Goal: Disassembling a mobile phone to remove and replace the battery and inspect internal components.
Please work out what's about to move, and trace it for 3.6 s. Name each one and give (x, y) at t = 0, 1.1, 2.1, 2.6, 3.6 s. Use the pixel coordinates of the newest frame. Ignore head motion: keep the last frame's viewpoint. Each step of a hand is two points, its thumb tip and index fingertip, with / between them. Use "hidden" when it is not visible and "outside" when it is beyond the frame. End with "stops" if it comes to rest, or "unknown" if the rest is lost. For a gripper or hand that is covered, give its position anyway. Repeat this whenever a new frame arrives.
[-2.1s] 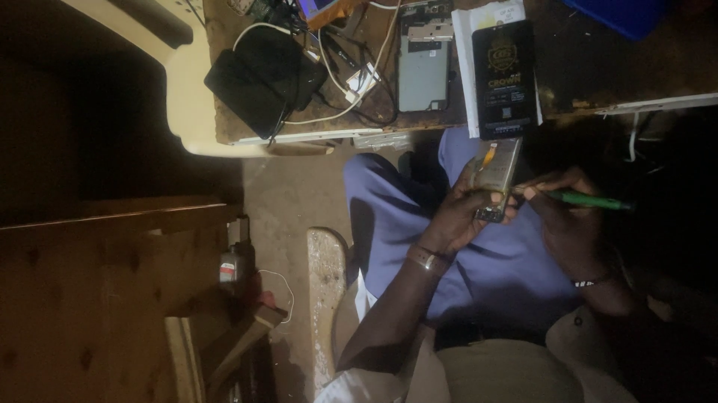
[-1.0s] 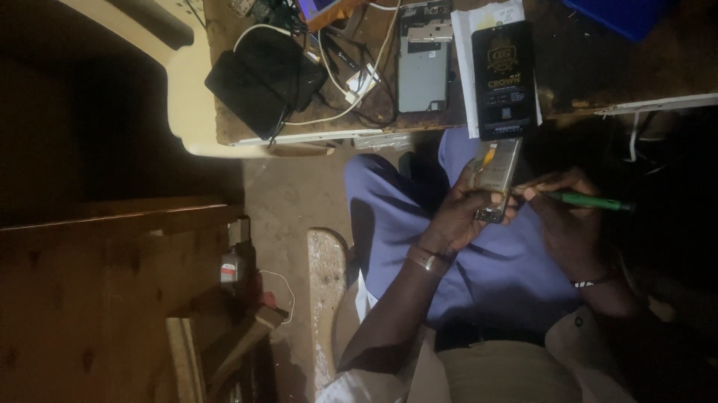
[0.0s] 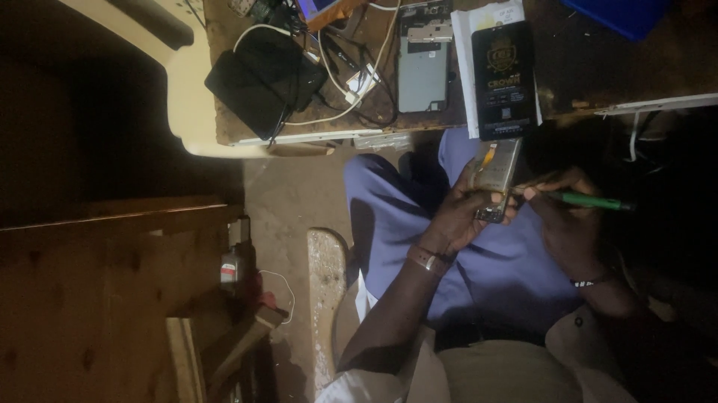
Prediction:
green-handled tool: (585, 200) (586, 200) (622, 54) (625, 44) (625, 44)
left hand: (502, 197)/(494, 153) (503, 197)/(495, 152) (501, 196)/(494, 157) (446, 178)/(487, 155) (442, 182)/(491, 155)
right hand: (529, 191)/(545, 192) (530, 191)/(547, 191) (643, 83)/(689, 6) (511, 209)/(509, 201) (493, 220)/(483, 209)

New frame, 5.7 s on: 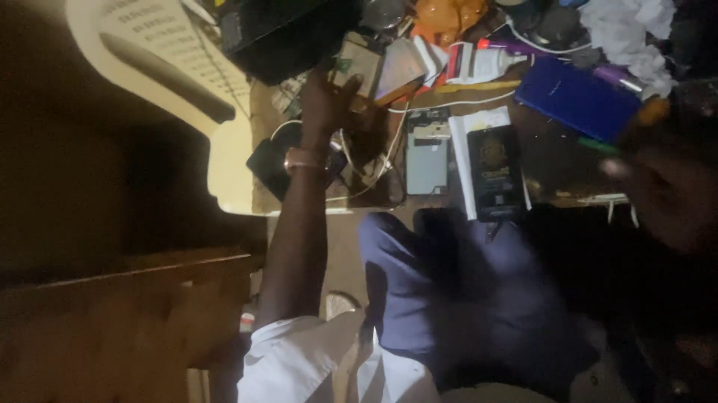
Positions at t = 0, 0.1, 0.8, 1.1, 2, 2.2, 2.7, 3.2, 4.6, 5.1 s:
blue smartphone with cracked screen: (577, 98) (570, 96) (586, 88) (570, 139) (551, 152) (552, 152) (541, 146) (558, 182) (444, 276) (443, 274)
left hand: (358, 76)/(341, 66) (357, 73)/(339, 68) (350, 82)/(319, 61) (416, 199)/(408, 177) (481, 223)/(472, 184) (481, 222)/(473, 184) (481, 223)/(474, 186) (473, 251)/(461, 209) (442, 296)/(413, 249) (431, 287)/(410, 247)
right hand: (602, 158)/(602, 150) (587, 142)/(598, 114) (577, 120)/(569, 106) (597, 152)/(601, 134) (565, 157)/(568, 163) (568, 160)/(575, 169) (551, 157)/(550, 153) (578, 203)/(584, 184) (478, 330)/(464, 270) (477, 328)/(464, 268)

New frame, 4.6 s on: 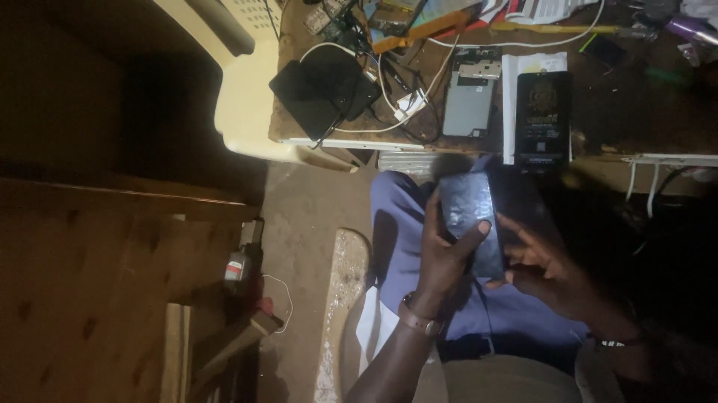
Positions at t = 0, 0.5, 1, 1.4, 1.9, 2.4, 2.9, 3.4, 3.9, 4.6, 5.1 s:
blue smartphone with cracked screen: (471, 224) (470, 222) (470, 222) (477, 235) (490, 265) (490, 270) (491, 272) (501, 250) (501, 241) (500, 217) (592, 192)
left hand: (485, 224)/(451, 183) (472, 215)/(448, 182) (470, 214)/(448, 178) (477, 236)/(442, 169) (492, 247)/(485, 197) (470, 237)/(480, 216) (465, 241)/(479, 217) (462, 223)/(482, 196) (461, 219)/(477, 189) (460, 179)/(465, 189) (482, 153)/(492, 121)
right hand: (505, 275)/(496, 217) (504, 273)/(496, 216) (504, 274)/(495, 218) (517, 278)/(496, 228) (508, 286)/(483, 250) (511, 290)/(480, 242) (512, 292)/(482, 250) (518, 280)/(507, 225) (508, 269)/(507, 223) (504, 248)/(508, 198) (584, 221)/(598, 175)

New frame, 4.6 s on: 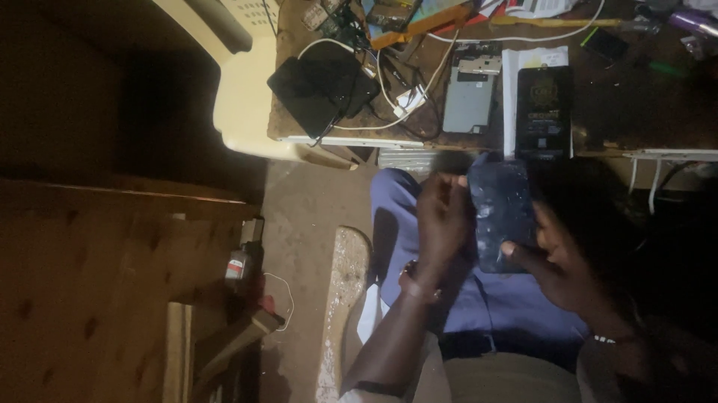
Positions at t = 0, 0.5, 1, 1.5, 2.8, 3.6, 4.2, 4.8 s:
blue smartphone with cracked screen: (501, 216) (594, 191) (600, 193) (578, 197) (550, 156) (477, 203) (470, 206) (463, 206)
grey phone inner frame: (471, 90) (474, 86) (456, 78) (445, 75) stops
lead with red clip: hidden hidden hidden hidden (456, 131) (447, 115) stops
left hand: (461, 178)/(465, 188) (483, 151)/(493, 119) (483, 144)/(476, 115) (488, 143)/(496, 117) (439, 127)/(443, 138) (505, 199)/(466, 171) (492, 196)/(460, 183) (503, 201)/(452, 184)
right hand: (505, 247)/(510, 196) (586, 220)/(601, 173) (591, 223)/(610, 173) (574, 230)/(588, 178) (551, 176)/(567, 139) (493, 233)/(498, 188) (501, 262)/(491, 220) (487, 255)/(484, 216)

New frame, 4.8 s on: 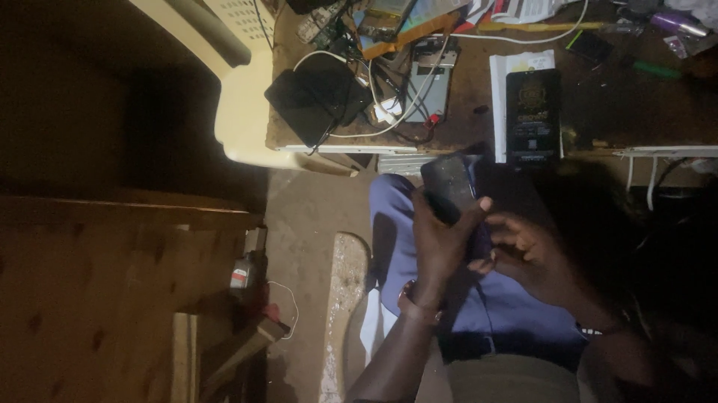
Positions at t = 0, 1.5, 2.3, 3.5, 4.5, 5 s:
blue smartphone with cracked screen: (457, 207) (484, 219) (494, 223) (496, 230) (457, 201) (474, 207)
left hand: (492, 201)/(445, 186) (512, 260)/(473, 183) (517, 264)/(477, 183) (456, 271)/(501, 177) (478, 178)/(421, 143) (503, 197)/(453, 138)
right hand: (483, 255)/(478, 216) (511, 223)/(499, 180) (524, 213)/(520, 185) (535, 256)/(503, 202) (503, 244)/(492, 212) (499, 245)/(495, 229)

